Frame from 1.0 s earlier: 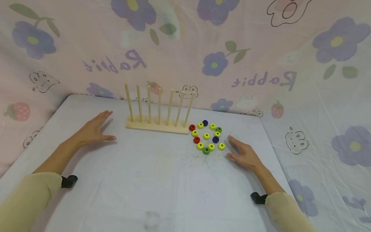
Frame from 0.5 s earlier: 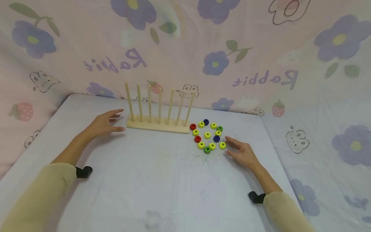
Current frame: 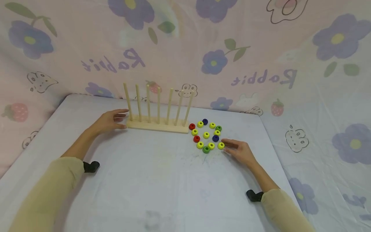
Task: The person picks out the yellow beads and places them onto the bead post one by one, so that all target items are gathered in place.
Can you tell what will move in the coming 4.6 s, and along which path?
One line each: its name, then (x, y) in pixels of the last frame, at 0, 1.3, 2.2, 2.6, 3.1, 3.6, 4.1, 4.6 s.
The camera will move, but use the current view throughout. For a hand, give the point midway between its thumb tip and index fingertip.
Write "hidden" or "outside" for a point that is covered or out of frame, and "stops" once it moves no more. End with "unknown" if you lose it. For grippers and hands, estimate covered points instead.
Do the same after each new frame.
yellow bead: (221, 146) (222, 142) (220, 125) (215, 114) (209, 103) (204, 91) (191, 84) (178, 81)
right hand: (225, 146) (224, 143) (221, 125) (216, 115) (211, 103) (205, 92) (192, 84) (178, 81)

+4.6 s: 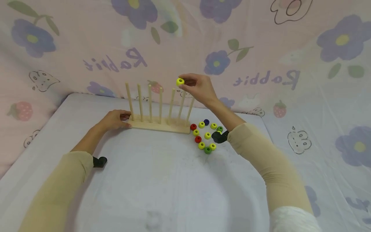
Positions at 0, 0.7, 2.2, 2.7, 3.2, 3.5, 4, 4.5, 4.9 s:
yellow bead: (180, 82) (164, 79) (132, 79) (125, 79) (126, 83) (126, 84) (133, 119) stops
right hand: (181, 81) (164, 79) (132, 79) (126, 79) (126, 84) (127, 84) (129, 80) (138, 77) (155, 75)

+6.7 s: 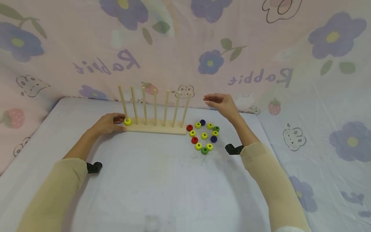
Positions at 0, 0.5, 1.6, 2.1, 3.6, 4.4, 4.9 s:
yellow bead: (210, 126) (210, 126) (210, 126) (210, 127) (212, 117) (207, 104) (199, 94)
right hand: (207, 99) (214, 108) (214, 123) (212, 125) (214, 117) (209, 104) (201, 93)

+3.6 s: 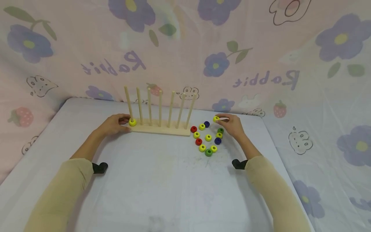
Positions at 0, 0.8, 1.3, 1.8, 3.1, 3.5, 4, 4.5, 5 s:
yellow bead: (216, 119) (212, 105) (204, 95) (194, 85) (158, 81) (150, 81) (138, 80) (129, 80) (124, 82)
right hand: (218, 119) (214, 106) (206, 95) (195, 85) (159, 81) (150, 81) (138, 81) (129, 80) (125, 82)

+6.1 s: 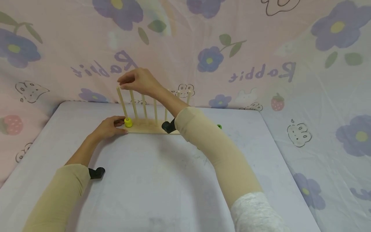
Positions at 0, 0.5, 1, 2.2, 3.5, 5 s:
right hand: (119, 84) (131, 78) (149, 77) (191, 87) (218, 116) (223, 133)

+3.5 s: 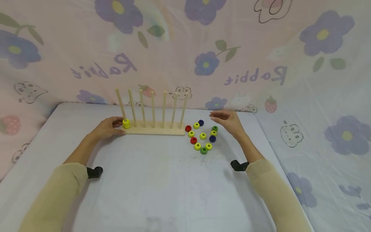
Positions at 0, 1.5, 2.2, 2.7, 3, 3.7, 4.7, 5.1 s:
yellow bead: (214, 133) (214, 133) (213, 133) (214, 132) (213, 129) (212, 118) (204, 99) (197, 93)
right hand: (214, 116) (219, 133) (216, 134) (216, 133) (216, 130) (213, 118) (206, 99) (200, 93)

